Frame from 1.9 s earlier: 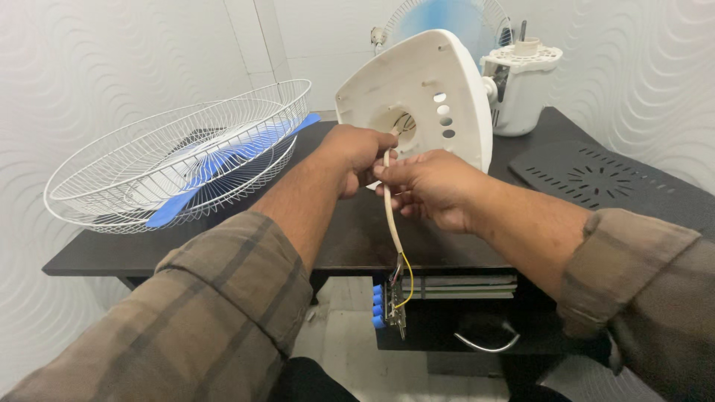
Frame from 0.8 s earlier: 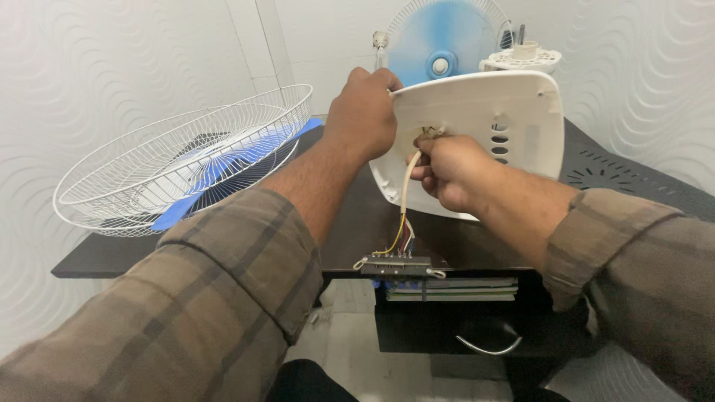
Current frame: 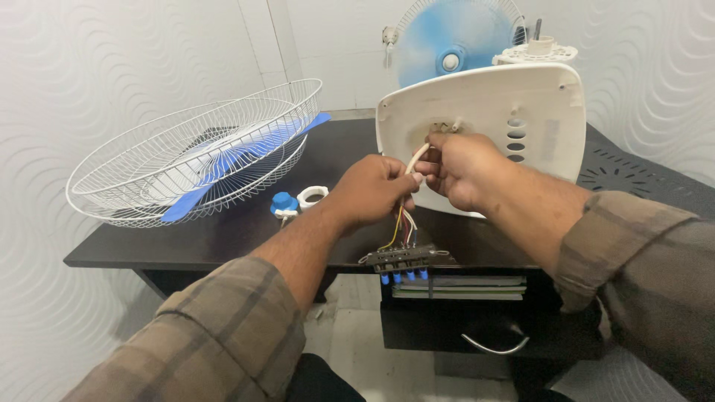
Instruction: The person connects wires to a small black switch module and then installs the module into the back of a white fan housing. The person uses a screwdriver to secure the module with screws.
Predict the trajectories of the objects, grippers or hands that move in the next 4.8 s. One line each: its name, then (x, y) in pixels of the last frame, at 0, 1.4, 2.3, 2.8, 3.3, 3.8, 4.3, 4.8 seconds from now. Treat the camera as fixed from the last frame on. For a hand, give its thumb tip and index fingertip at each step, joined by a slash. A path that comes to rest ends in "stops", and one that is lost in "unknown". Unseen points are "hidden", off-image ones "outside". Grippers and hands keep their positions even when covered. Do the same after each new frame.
white fan housing: (483, 136) (498, 135) (481, 131) stops
black wired switch module with blue buttons: (403, 260) (423, 234) (422, 218) (422, 214) (409, 212) (403, 210) stops
left hand: (423, 178)/(415, 196) (400, 104)/(412, 87) (420, 156)/(407, 166) (421, 158)/(425, 156) (432, 145)/(436, 148) (440, 125)/(428, 126) stops
right hand: (434, 133)/(423, 143) (434, 132)/(426, 136) (430, 138)/(420, 139) (447, 180)/(446, 168) (443, 188)/(445, 179) (438, 151)/(429, 150) (429, 154)/(428, 154) (419, 153)/(421, 150)

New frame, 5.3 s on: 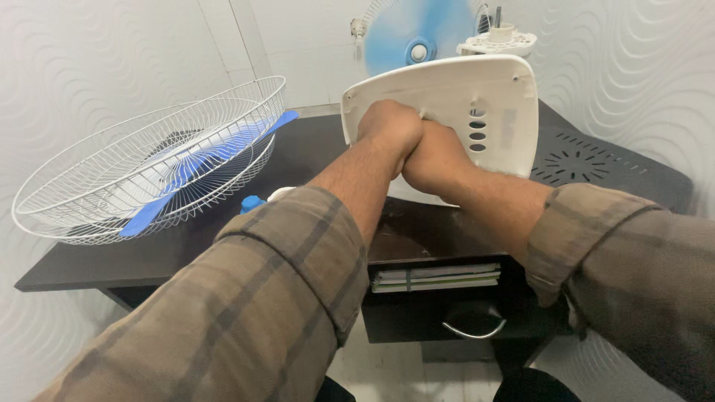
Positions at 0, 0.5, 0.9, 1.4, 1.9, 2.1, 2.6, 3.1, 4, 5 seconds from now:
black wired switch module with blue buttons: (373, 212) (369, 214) (363, 221) (378, 208) (401, 196) (405, 184) (421, 175) (431, 146) (452, 146) (460, 133)
left hand: (406, 120)/(410, 127) (395, 124)/(374, 116) (366, 150)/(362, 154) (361, 134)/(363, 146) (372, 132)/(378, 144) (376, 121)/(380, 139) (392, 145)/(394, 162) (422, 156)/(422, 157) (443, 151)/(440, 143) (455, 137)/(447, 135)
right hand: (396, 155)/(399, 149) (396, 131)/(388, 144) (398, 193)/(390, 183) (378, 189)/(396, 157) (395, 211)/(408, 174) (409, 193)/(413, 176) (425, 169)/(423, 156) (445, 190)/(441, 188) (493, 139)/(486, 119) (465, 158)/(493, 131)

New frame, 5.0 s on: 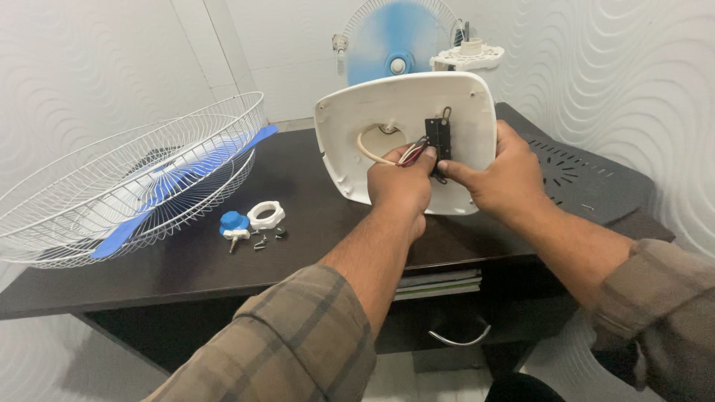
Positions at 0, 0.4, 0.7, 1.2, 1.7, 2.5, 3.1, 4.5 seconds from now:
left hand: (433, 148)/(426, 146) (436, 162)/(431, 154) (430, 164)/(429, 159) (435, 160)/(429, 163) (343, 184)/(300, 160) (354, 192)/(325, 176) (355, 193)/(304, 147) (456, 119)/(441, 123)
right hand: (443, 168)/(469, 142) (446, 169)/(464, 143) (444, 169)/(463, 145) (446, 163)/(465, 147) (453, 165)/(464, 149) (450, 169)/(459, 152) (448, 167)/(454, 153) (444, 167)/(455, 160)

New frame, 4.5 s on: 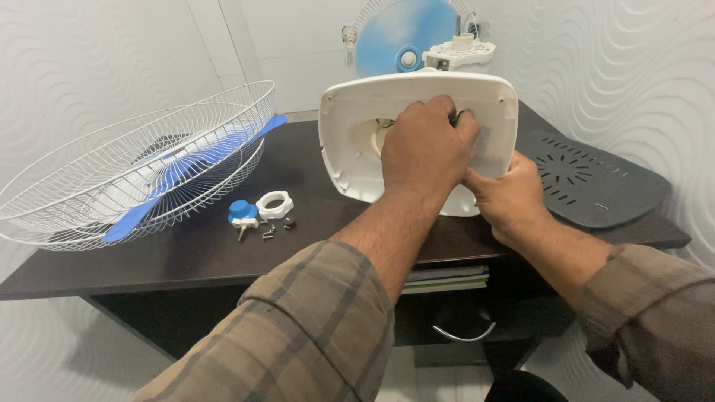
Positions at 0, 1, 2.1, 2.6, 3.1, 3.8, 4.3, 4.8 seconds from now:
left hand: (466, 117)/(451, 120) (462, 114)/(452, 128) (447, 102)/(442, 141) (409, 182)/(395, 188) (409, 184)/(373, 151) (330, 194)/(321, 193) (275, 234)/(268, 226) (366, 240)/(326, 220)

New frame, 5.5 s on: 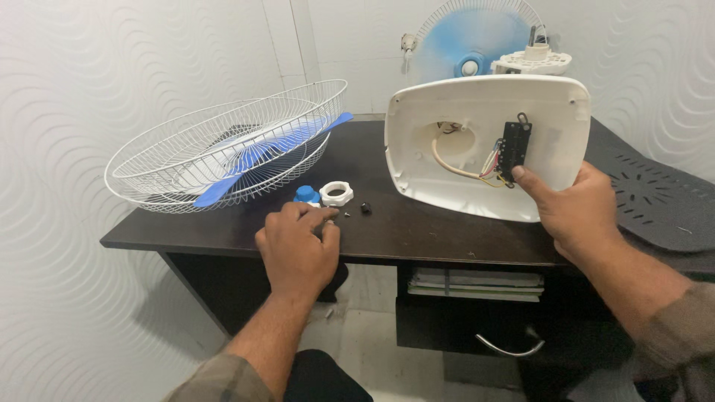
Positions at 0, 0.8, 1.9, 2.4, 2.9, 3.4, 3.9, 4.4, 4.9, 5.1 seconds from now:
white fan housing: (486, 146) (485, 145) (474, 142) (477, 143) (479, 139) (481, 141) (480, 135) (475, 132) stops
small metal screw: (347, 214) hidden hidden (480, 203) (505, 185) (505, 185) (500, 181) (498, 177) stops
left hand: (331, 227)/(333, 217) (347, 219)/(343, 213) (515, 126)/(506, 123) (502, 197)/(498, 199) (507, 189)/(505, 188) (502, 186)/(507, 190) (498, 184)/(504, 189) (495, 176)/(500, 181) stops
right hand: (519, 172)/(530, 165) (519, 174)/(530, 167) (512, 171)/(522, 166) (514, 170)/(522, 161) (518, 166)/(527, 160) (519, 168)/(527, 162) (514, 162)/(520, 158) (510, 162)/(517, 157) stops

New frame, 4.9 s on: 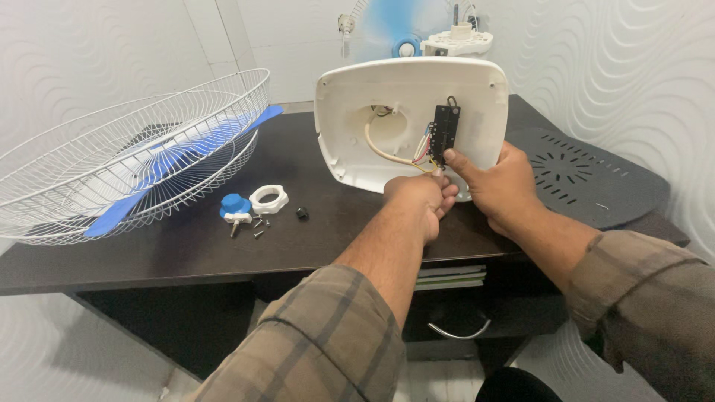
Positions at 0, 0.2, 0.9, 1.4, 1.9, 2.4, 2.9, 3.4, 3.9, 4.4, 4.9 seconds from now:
left hand: (439, 171)/(445, 176) (438, 172)/(443, 174) (438, 168)/(441, 172) (436, 164)/(441, 170) (434, 161)/(438, 169) (433, 164)/(439, 166) (432, 174)/(434, 173) (461, 182)/(463, 182) (448, 186)/(451, 190) (444, 179)/(438, 171) (438, 170)/(437, 172)

